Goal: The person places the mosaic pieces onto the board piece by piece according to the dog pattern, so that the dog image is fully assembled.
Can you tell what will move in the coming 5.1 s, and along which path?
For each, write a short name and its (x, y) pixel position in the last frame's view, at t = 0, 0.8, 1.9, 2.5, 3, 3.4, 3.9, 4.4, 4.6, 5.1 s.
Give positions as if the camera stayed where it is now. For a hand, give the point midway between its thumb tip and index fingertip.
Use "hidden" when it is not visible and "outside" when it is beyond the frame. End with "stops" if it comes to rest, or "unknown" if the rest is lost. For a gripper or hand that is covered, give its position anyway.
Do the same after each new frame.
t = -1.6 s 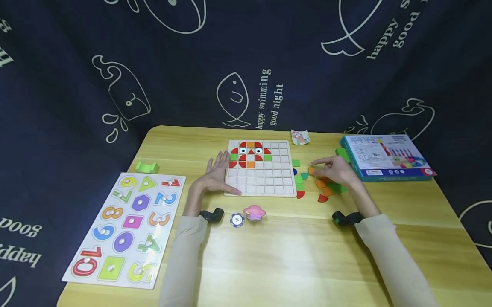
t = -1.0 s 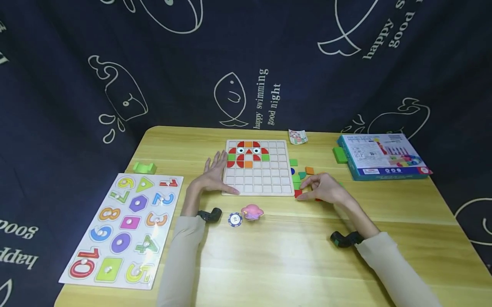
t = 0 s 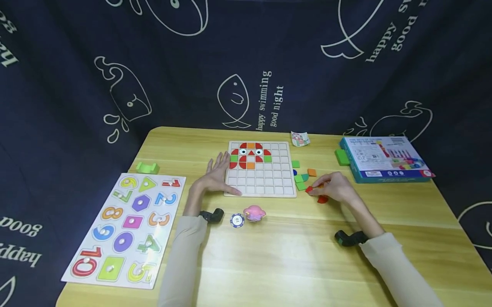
red quarter-circle tile: (310, 190) (303, 178) (258, 168) stops
red quarter-circle tile: (323, 200) (323, 200) (323, 200) (323, 200) (323, 200) (323, 200) (322, 204) (319, 195) (301, 186) (268, 165)
right hand: (316, 190) (304, 179) (261, 170) (262, 166) (273, 164) (318, 188) (326, 206) (319, 196) (303, 187) (272, 168)

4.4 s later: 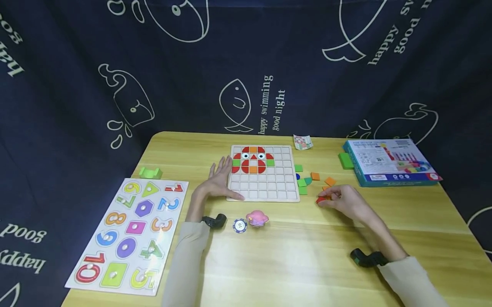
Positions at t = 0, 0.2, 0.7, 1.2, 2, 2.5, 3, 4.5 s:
red quarter-circle tile: (322, 199) (304, 190) (271, 169) stops
right hand: (323, 200) (306, 191) (274, 172) (275, 170) (287, 166) (322, 180) (319, 177) (312, 181)

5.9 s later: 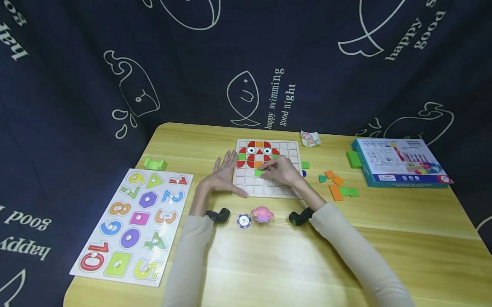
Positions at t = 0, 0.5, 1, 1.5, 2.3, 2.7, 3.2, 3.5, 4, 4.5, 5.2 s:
light green square tile: (305, 165) (305, 165) (308, 165) (272, 177) (258, 181) stops
light green square tile: (309, 188) (309, 188) (309, 188) (309, 188) (309, 188) (309, 188) (309, 188) (309, 188) (310, 181) (262, 186) (259, 189)
right hand: (264, 174) (305, 162) (312, 166) (276, 177) (264, 184) (264, 182) (298, 177) (317, 189) (314, 184) (268, 189) (263, 191)

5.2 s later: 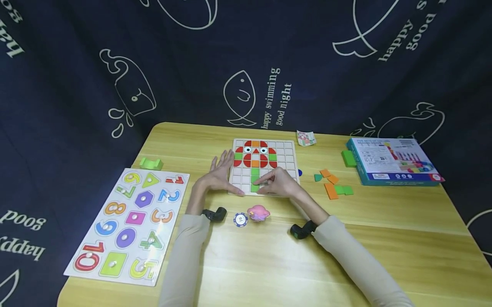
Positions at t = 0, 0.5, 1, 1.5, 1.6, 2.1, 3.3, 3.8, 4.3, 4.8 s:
orange square tile: (330, 188) (330, 188) (330, 188) (323, 186) (321, 187) (315, 185) (265, 172) stops
right hand: (260, 189) (290, 179) (333, 187) (327, 188) (326, 189) (321, 186) (279, 169) (330, 172) (330, 175) (326, 173)

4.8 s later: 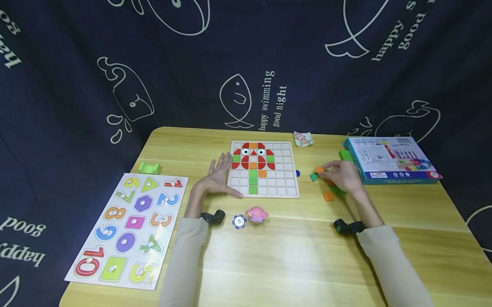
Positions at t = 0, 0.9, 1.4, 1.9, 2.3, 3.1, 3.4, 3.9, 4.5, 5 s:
orange square tile: (319, 170) (272, 175) stops
orange square tile: (332, 180) (332, 180) (332, 180) (332, 180) (332, 180) (330, 179) (323, 179) (322, 179) (267, 181) (263, 182)
right hand: (323, 172) (278, 175) (277, 174) (308, 171) (331, 178) (335, 181) (333, 181) (328, 178) (274, 182) (268, 183)

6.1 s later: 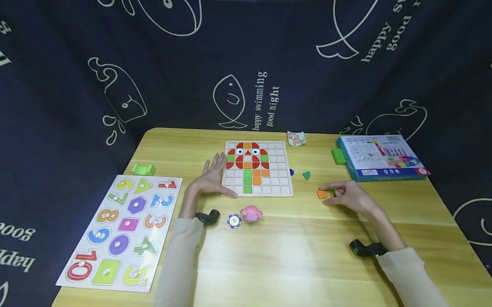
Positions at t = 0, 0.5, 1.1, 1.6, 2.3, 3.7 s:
orange square tile: (322, 194) (311, 189) (268, 180) stops
teal quarter-circle tile: (307, 176) (307, 176) (307, 176) (307, 176) (307, 175) (274, 171)
right hand: (326, 196) (314, 190) (272, 182) (271, 182) (314, 176) (278, 172)

